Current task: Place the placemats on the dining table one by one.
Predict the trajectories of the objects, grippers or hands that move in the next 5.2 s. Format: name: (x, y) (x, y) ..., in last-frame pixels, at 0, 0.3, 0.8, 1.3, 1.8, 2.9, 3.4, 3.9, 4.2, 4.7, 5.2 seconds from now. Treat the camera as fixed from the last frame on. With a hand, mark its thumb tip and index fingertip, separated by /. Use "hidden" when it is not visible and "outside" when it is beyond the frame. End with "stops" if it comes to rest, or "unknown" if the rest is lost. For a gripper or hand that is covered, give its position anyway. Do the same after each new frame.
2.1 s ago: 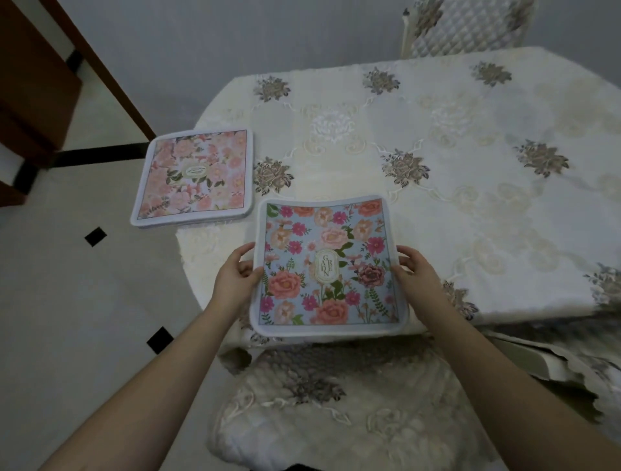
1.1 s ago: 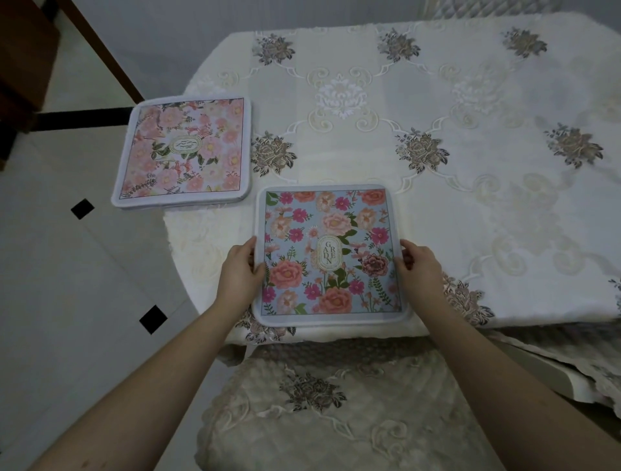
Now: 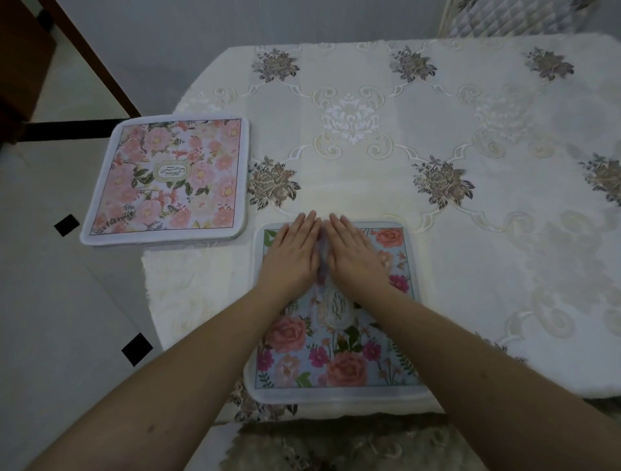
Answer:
left hand: (317, 249)/(315, 222) (318, 249)/(316, 220) (294, 256)/(290, 223) (317, 290)/(308, 263) (293, 312)/(288, 272) (309, 353)/(300, 310) (282, 361)/(268, 313) (292, 438)/(267, 376) outside/(184, 465) outside unknown
right hand: (330, 246)/(329, 219) (326, 248)/(330, 220) (384, 248)/(394, 218) (343, 297)/(349, 268) (381, 304)/(386, 272) (379, 346)/(386, 310) (406, 347)/(410, 310) (408, 394)/(396, 357) (352, 459)/(344, 402) outside unknown

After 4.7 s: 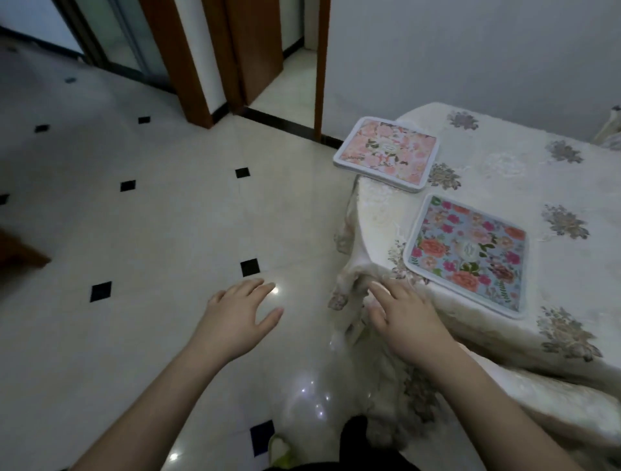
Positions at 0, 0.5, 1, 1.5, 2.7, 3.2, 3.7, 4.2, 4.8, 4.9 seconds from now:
left hand: (281, 307)/(273, 282) (160, 330)/(159, 301) (218, 242)/(204, 223) (209, 165)/(196, 154) (220, 58)/(225, 53) (294, 41)/(300, 38) (316, 25)/(327, 31) (338, 44)/(345, 50) (395, 77)/(406, 86) (402, 78)/(411, 91)
right hand: (369, 300)/(367, 278) (237, 325)/(252, 298) (262, 248)/(268, 235) (244, 172)/(252, 160) (249, 86)/(263, 85) (312, 66)/(323, 67) (330, 62)/(342, 65) (340, 59)/(354, 63) (394, 98)/(408, 112) (397, 104)/(410, 119)

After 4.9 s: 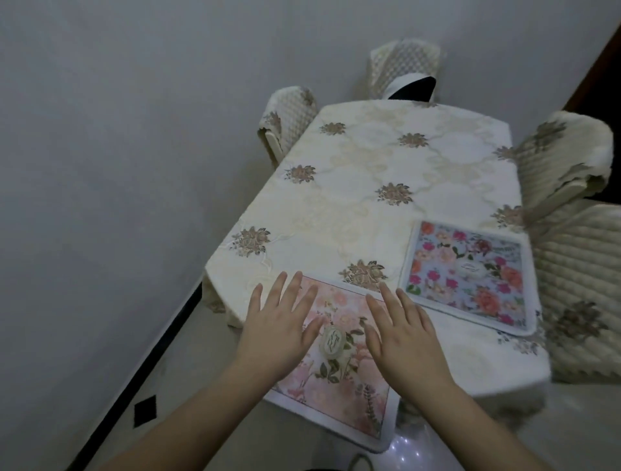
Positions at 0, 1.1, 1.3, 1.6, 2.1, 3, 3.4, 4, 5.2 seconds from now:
pink floral placemat: (333, 342) (333, 342) (333, 342) (333, 342) (334, 343) (333, 345) (331, 341) (341, 312) (41, 367)
left hand: (316, 312)/(305, 298) (297, 337)/(300, 319) (293, 351)/(296, 328) (275, 368)/(284, 339) (290, 343)/(295, 318) (284, 323)/(279, 299) (281, 323)/(283, 298) (274, 300)/(274, 272) outside
right hand: (370, 325)/(375, 306) (340, 356)/(361, 336) (348, 357)/(364, 330) (367, 371)/(386, 348) (371, 374)/(391, 347) (388, 374)/(408, 351) (390, 368)/(408, 339) (418, 347)/(432, 316) (120, 337)/(125, 308)

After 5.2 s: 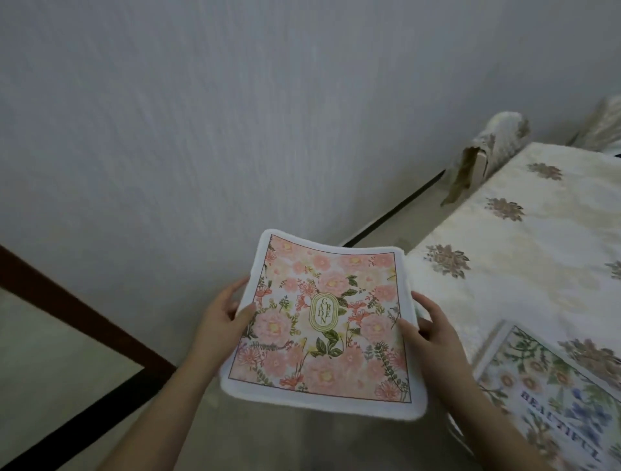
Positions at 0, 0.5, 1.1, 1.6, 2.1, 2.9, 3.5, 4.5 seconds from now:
pink floral placemat: (324, 313) (271, 273) (313, 205) (321, 175) (338, 157) (437, 157) (484, 168) (498, 224)
left hand: (256, 304)/(251, 277) (210, 275)/(202, 251) (262, 200)/(258, 184) (280, 170)/(279, 155) (306, 148)/(309, 136) (409, 139)/(417, 130) (476, 150)/(492, 144) (514, 201)/(538, 201)
right hand: (399, 320)/(406, 292) (333, 279)/(346, 253) (364, 213)/(373, 197) (365, 188)/(378, 175) (377, 174)/(393, 163) (468, 186)/(490, 182) (489, 203)/(514, 206) (471, 263)/(494, 279)

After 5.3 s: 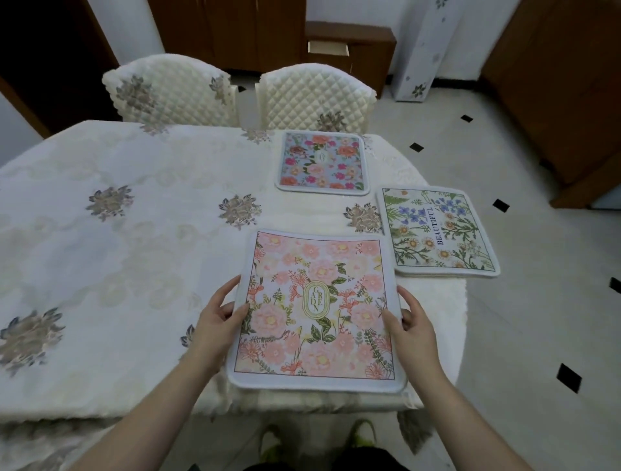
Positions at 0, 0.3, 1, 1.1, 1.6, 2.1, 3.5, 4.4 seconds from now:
pink floral placemat: (316, 300) (317, 310) (331, 316) stops
left hand: (248, 302)/(241, 276) (254, 310)/(249, 286) (270, 322)/(264, 298) (269, 321)/(264, 298) (266, 321)/(259, 299) (268, 324)/(259, 303) (305, 282)/(304, 263) (287, 275)/(280, 251)
right hand: (383, 309)/(394, 285) (386, 316)/(390, 298) (391, 319)/(394, 309) (393, 320)/(394, 310) (396, 322)/(394, 312) (397, 322)/(395, 312) (325, 276)/(331, 256) (361, 282)/(368, 261)

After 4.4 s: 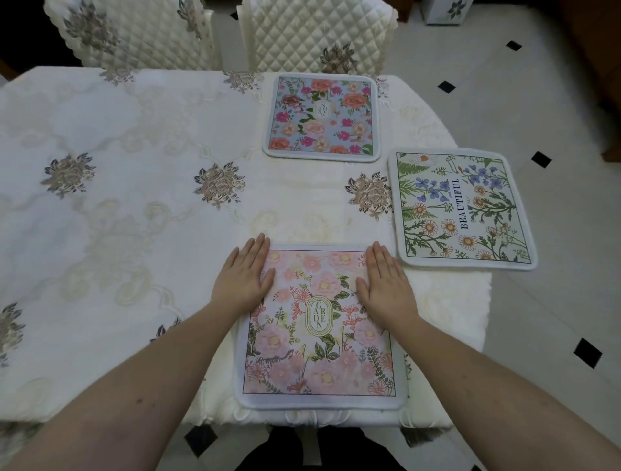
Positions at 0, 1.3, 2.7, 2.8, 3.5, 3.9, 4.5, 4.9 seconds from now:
left hand: (271, 269)/(264, 238) (271, 329)/(263, 297) (259, 351)/(257, 322) (274, 336)/(271, 307) (264, 335)/(257, 297) (302, 322)/(286, 300) (367, 371)/(355, 298) (390, 387)/(389, 304)
right hand: (361, 277)/(372, 249) (360, 340)/(366, 307) (363, 354)/(376, 320) (351, 336)/(361, 303) (379, 336)/(391, 302) (394, 350)/(404, 329) (438, 377)/(454, 354) (459, 421)/(483, 383)

